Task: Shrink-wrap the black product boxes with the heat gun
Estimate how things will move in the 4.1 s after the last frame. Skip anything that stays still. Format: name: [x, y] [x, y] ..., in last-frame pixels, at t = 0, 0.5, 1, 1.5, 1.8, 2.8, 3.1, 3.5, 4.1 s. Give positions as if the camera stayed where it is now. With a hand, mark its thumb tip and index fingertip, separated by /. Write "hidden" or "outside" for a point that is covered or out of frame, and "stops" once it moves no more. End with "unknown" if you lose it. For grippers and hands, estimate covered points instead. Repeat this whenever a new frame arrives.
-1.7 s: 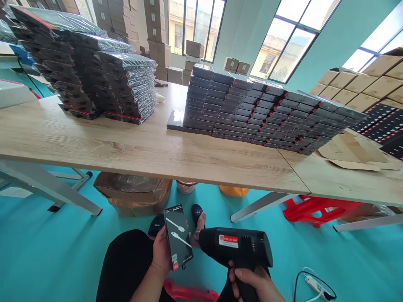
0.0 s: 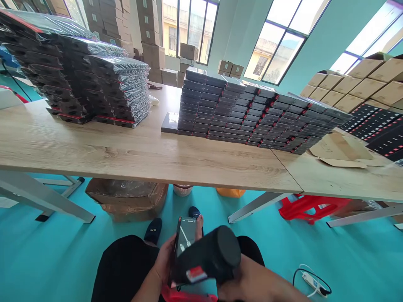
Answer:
black heat gun: [209, 257] [213, 246] [225, 227] [219, 268] [217, 250] [203, 248] [221, 243] [215, 252] [234, 256]
black cable box in shrink film: [184, 243] [183, 253] [182, 251] [168, 236] [164, 239] [159, 239] [167, 238] [163, 236] [170, 239]
left hand: [182, 233]/[189, 233] [183, 233]/[189, 233] [180, 233]/[186, 233] [165, 227]/[171, 228] [161, 230]/[163, 232] [163, 231]/[169, 229] [161, 232]/[166, 231] [167, 237]/[167, 232] [166, 241]/[165, 236]
right hand: [218, 289]/[218, 282] [220, 287]/[221, 285] [230, 254]/[228, 252] [226, 299]/[221, 288] [217, 277]/[213, 272] [208, 278]/[208, 277] [219, 269]/[217, 268] [216, 282]/[211, 279] [236, 288]/[229, 281]

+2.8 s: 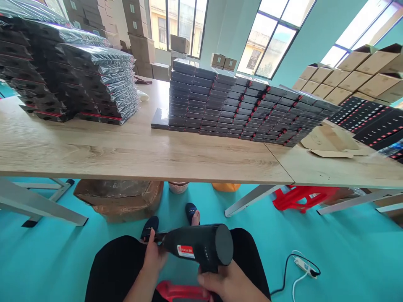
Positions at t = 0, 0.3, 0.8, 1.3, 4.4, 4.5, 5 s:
black heat gun: [200, 244] [218, 238] [211, 248] [231, 250] [218, 219] [208, 244] [210, 225]
black cable box in shrink film: [157, 237] [166, 236] [161, 234] [168, 237] hidden [177, 247] [178, 250]
left hand: [161, 230]/[167, 227] [159, 231]/[164, 229] [165, 235]/[165, 230] [164, 239]/[163, 234] unknown
right hand: [205, 273]/[205, 272] [216, 264]/[214, 263] [213, 276]/[209, 274] [233, 280]/[227, 275] [215, 255]/[213, 255] [214, 273]/[213, 270] [215, 252]/[212, 248]

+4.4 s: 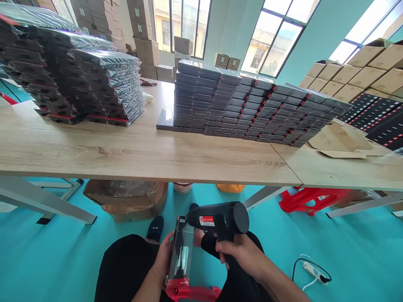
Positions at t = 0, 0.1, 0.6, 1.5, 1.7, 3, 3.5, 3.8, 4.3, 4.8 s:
black heat gun: [220, 220] [210, 245] [212, 227] [217, 252] [218, 247] [233, 240] [236, 246] [238, 250] [230, 235] [244, 229]
black cable box in shrink film: hidden [180, 247] [180, 251] [166, 235] [165, 236] hidden [170, 239] [171, 239] [181, 254] [186, 237]
right hand: [217, 257]/[215, 257] [217, 275]/[215, 272] [217, 254]/[215, 250] [219, 285]/[216, 282] [217, 275]/[214, 272] [233, 264]/[227, 260] [236, 277]/[231, 273] [234, 279]/[230, 277] [231, 257]/[224, 254] [246, 249]/[239, 248]

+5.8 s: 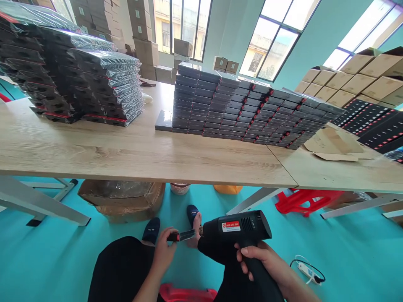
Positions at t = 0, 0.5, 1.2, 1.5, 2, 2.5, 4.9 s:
black heat gun: [238, 230] [240, 229] [231, 229] [226, 227] [224, 270] [207, 243] [230, 251]
black cable box in shrink film: [181, 237] [183, 236] [180, 238] [179, 241] [171, 250] stops
left hand: [174, 243]/[178, 233] [173, 243]/[178, 233] [174, 241]/[177, 233] [172, 241]/[174, 234] [161, 226]/[172, 230] [172, 232]/[175, 230] [168, 242]/[168, 237]
right hand: [241, 248]/[235, 247] [241, 250]/[235, 249] [227, 252]/[223, 249] [224, 252]/[219, 248] outside/[230, 299] [220, 271]/[216, 266] [238, 275]/[230, 270]

